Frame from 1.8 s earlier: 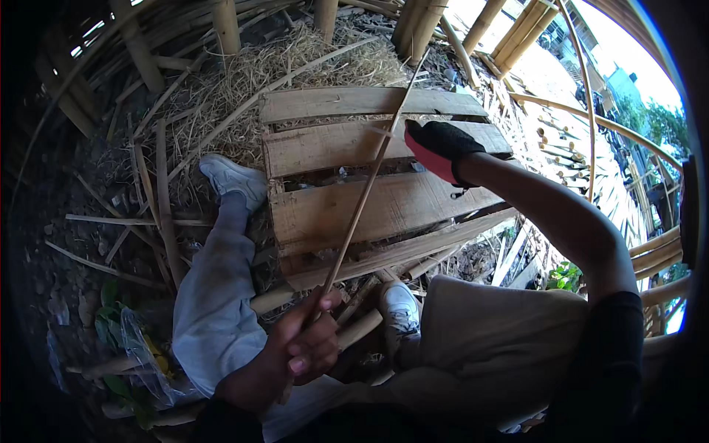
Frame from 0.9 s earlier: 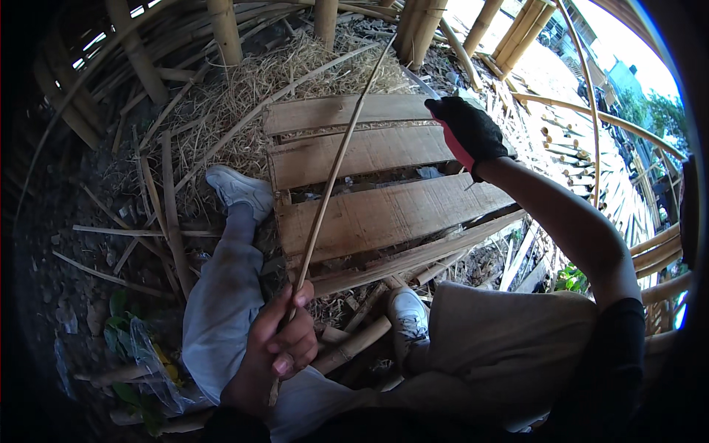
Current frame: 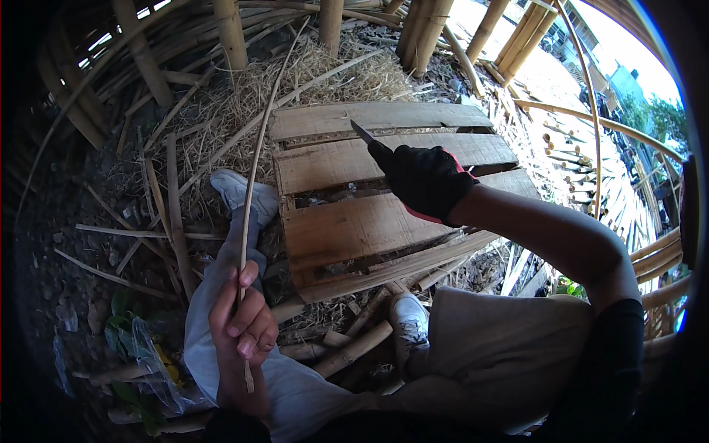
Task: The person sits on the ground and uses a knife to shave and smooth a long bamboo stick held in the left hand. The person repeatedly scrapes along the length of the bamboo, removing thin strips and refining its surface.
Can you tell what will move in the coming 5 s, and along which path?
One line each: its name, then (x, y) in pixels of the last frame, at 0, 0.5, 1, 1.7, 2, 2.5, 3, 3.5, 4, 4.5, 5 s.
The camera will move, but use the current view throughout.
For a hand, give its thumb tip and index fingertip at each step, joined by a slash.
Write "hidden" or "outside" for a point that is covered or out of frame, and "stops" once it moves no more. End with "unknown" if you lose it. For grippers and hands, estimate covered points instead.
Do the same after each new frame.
long flat bamboo strip: (248, 199) (261, 197) (256, 198) (273, 201) (279, 200) (276, 200) (274, 201) (255, 202) (220, 196) (231, 198) (232, 199)
knife with pink handle: (374, 145) (396, 129) (398, 130) (371, 123) (398, 95) (381, 97) (395, 130) (360, 163) (321, 179) (333, 195) (350, 198)
left hand: (230, 274)/(241, 280) (239, 270)/(255, 276) (239, 272)/(253, 277) (252, 273)/(268, 281) (257, 275)/(274, 283) (253, 273)/(272, 283) (250, 271)/(270, 281) (236, 272)/(248, 279) (209, 269)/(223, 272) (218, 269)/(231, 273) (218, 268)/(233, 273)
right hand: (398, 182)/(382, 151) (412, 149)/(388, 128) (423, 151)/(399, 129) (404, 129)/(368, 119) (415, 107)/(397, 88) (401, 111)/(386, 97) (427, 133)/(394, 123) (397, 170)/(360, 155) (364, 179)/(323, 173) (368, 202)/(330, 194) (387, 199)/(351, 194)

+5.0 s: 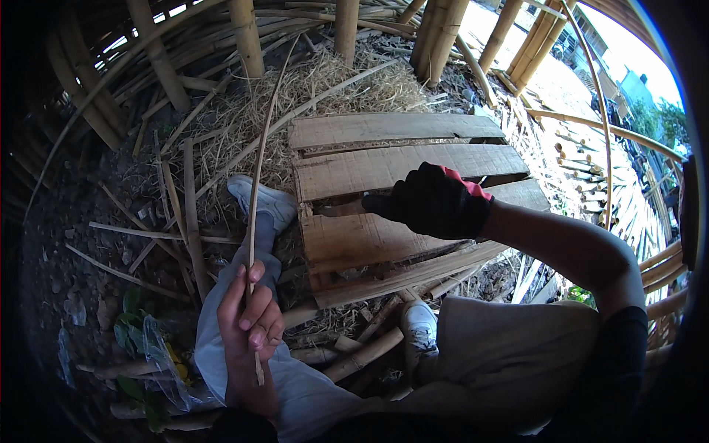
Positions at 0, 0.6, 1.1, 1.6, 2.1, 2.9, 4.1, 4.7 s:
long flat bamboo strip: (254, 204) (253, 205) (261, 207) (263, 206) (265, 207) (274, 206) (279, 205) (283, 207)
knife with pink handle: (367, 206) (375, 204) (366, 205) (353, 197) (337, 186) (328, 176) (442, 134) (470, 150)
left hand: (238, 270)/(253, 275) (239, 270)/(255, 275) (243, 270)/(258, 275) (245, 271)/(261, 274) (247, 270)/(261, 274) (254, 271)/(268, 275) (258, 269)/(273, 275) (261, 274)/(276, 280)
right hand: (402, 208)/(367, 203) (406, 209)/(379, 201) (392, 209)/(360, 204) (381, 192)/(345, 193) (364, 182)/(328, 178) (362, 182)/(330, 174) (455, 147)/(438, 134) (465, 156)/(474, 168)

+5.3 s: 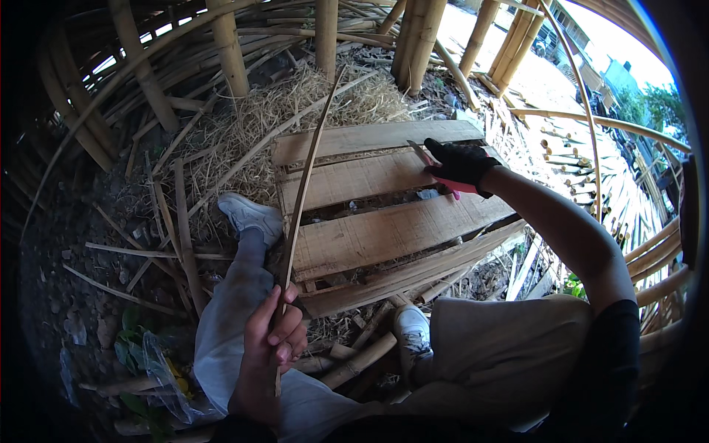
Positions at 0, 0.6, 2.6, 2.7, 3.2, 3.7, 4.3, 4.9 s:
long flat bamboo strip: (295, 221) (309, 224) stops
knife with pink handle: (432, 166) (429, 162) (422, 126) (420, 133) (432, 130) (428, 133) (428, 157) (394, 142)
left hand: (270, 286)/(289, 298) (284, 288)/(302, 298) stops
right hand: (429, 170)/(431, 147) (412, 186)/(421, 153) (423, 124)/(416, 117) (420, 136)/(413, 128) (425, 130)/(425, 134) (415, 135)/(419, 147) (399, 168)/(404, 168) (393, 159)/(412, 166)

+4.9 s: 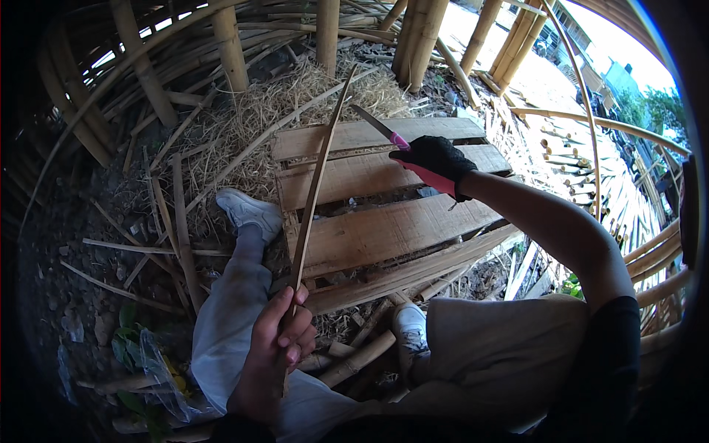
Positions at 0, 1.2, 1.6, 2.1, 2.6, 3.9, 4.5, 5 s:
long flat bamboo strip: (307, 223) (341, 222) (340, 220) (340, 220) (342, 218) (351, 222) stops
knife with pink handle: (395, 138) (389, 164) (379, 166) (372, 164) (382, 143) (381, 146) (377, 158) (371, 162)
left hand: (283, 286)/(300, 302) (305, 286)/(314, 306) (304, 288)/(312, 312) (298, 290)/(307, 315) (301, 286)/(313, 319) (301, 300)/(308, 320) (310, 296)/(312, 310) (304, 296)/(301, 313)
right hand: (394, 156)/(413, 164) (397, 173)/(398, 181) (382, 169)/(392, 180) (373, 163)/(388, 176) (374, 148)/(386, 162) (374, 143)/(401, 165) (376, 160)/(395, 181) (364, 166)/(376, 182)

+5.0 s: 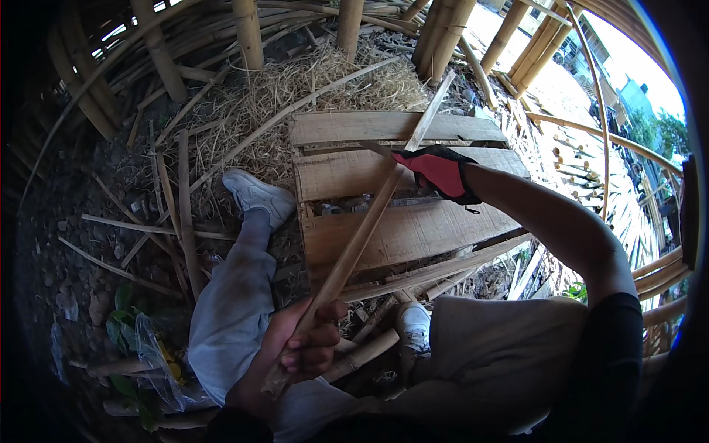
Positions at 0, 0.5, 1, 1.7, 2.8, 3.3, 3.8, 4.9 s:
long flat bamboo strip: (370, 221) (373, 219) (362, 222) (357, 219) stops
knife with pink handle: (395, 155) (409, 145) (391, 155) (378, 169) (377, 173) (375, 175) (372, 176) (383, 172)
right hand: (389, 159)/(398, 177) (407, 143)/(425, 172) (388, 152)/(402, 179) (372, 162)/(393, 197) (381, 168)/(405, 188) (377, 154)/(406, 172) (374, 180)/(405, 197) (374, 185)/(383, 198)

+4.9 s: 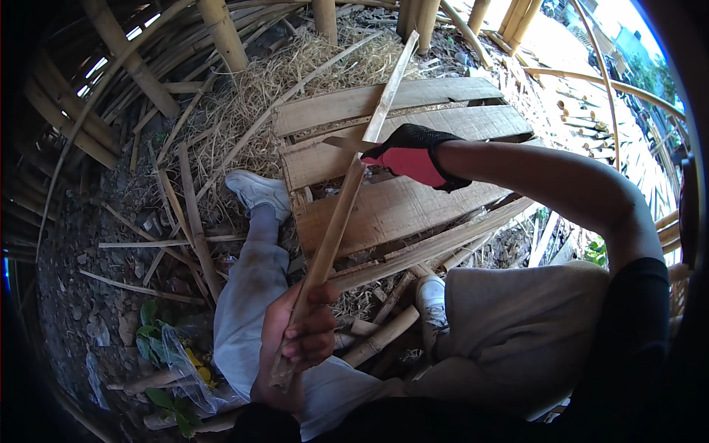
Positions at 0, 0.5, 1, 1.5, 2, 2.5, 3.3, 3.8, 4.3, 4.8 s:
long flat bamboo strip: (346, 199) (345, 202) (342, 204) (355, 206) (352, 210) (363, 203) (366, 204) stops
knife with pink handle: (369, 148) (360, 161) (340, 220) (344, 237) (358, 197) (393, 146) (375, 190) (415, 119) (387, 172) (382, 181)
left hand: (306, 278)/(306, 298) (307, 278)/(305, 296) (307, 284)/(304, 306) (318, 287)/(317, 314) (315, 284)/(311, 306) (317, 275)/(316, 296) (321, 287)/(320, 310) (317, 284)/(315, 307) stops
right hand: (362, 163)/(375, 175) (353, 189)/(355, 193) (351, 225)/(365, 219) (360, 225)/(373, 216) (376, 208)/(380, 200) (388, 162)/(400, 159) (382, 192)/(403, 176) (417, 125)/(425, 129) (404, 171)/(411, 168) (392, 197)/(407, 185)

